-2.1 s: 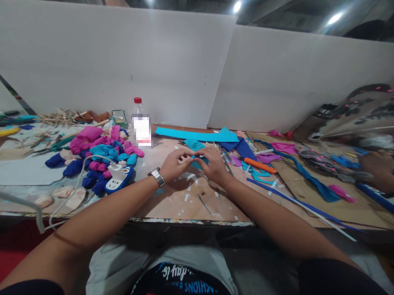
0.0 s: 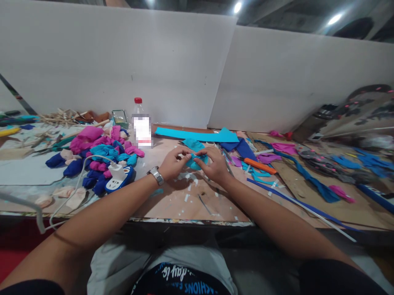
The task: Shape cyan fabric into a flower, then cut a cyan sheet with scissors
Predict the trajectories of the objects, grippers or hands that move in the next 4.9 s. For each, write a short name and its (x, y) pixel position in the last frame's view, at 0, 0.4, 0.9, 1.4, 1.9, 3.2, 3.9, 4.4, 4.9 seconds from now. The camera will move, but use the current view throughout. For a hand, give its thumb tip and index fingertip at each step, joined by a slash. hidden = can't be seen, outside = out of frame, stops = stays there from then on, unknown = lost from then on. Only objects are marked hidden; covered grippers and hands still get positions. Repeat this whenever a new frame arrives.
small cyan fabric piece: (195, 152) (195, 152) (195, 151) (196, 151) (197, 151) (197, 150) (198, 152) (203, 158) (202, 160)

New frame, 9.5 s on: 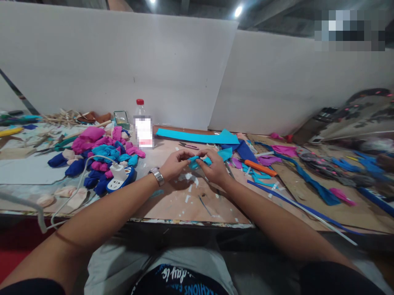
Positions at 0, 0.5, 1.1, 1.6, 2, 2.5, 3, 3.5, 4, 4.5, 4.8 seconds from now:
small cyan fabric piece: (203, 161) (200, 165) (200, 165) (200, 163) (202, 163) (201, 162) (201, 162) (201, 163) (199, 164) (192, 164) (193, 163)

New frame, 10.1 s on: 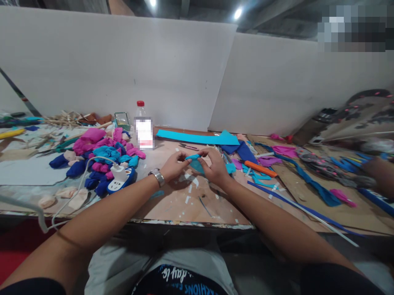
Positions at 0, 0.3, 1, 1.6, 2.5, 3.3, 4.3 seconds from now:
right hand: (199, 158)/(199, 156) (200, 156)/(200, 155) (198, 158)/(198, 155) (193, 163)/(192, 160) (193, 161)/(194, 161) stops

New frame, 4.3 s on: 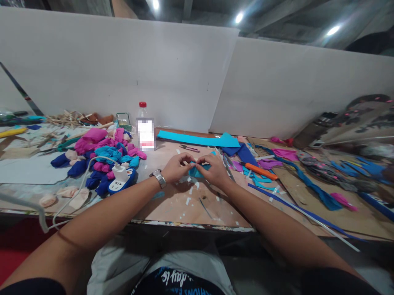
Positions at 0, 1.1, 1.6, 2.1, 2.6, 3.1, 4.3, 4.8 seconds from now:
left hand: (195, 164)/(194, 163) (194, 164)/(196, 156) (194, 164)/(196, 155) (192, 160)/(193, 158) (195, 162)/(195, 161) stops

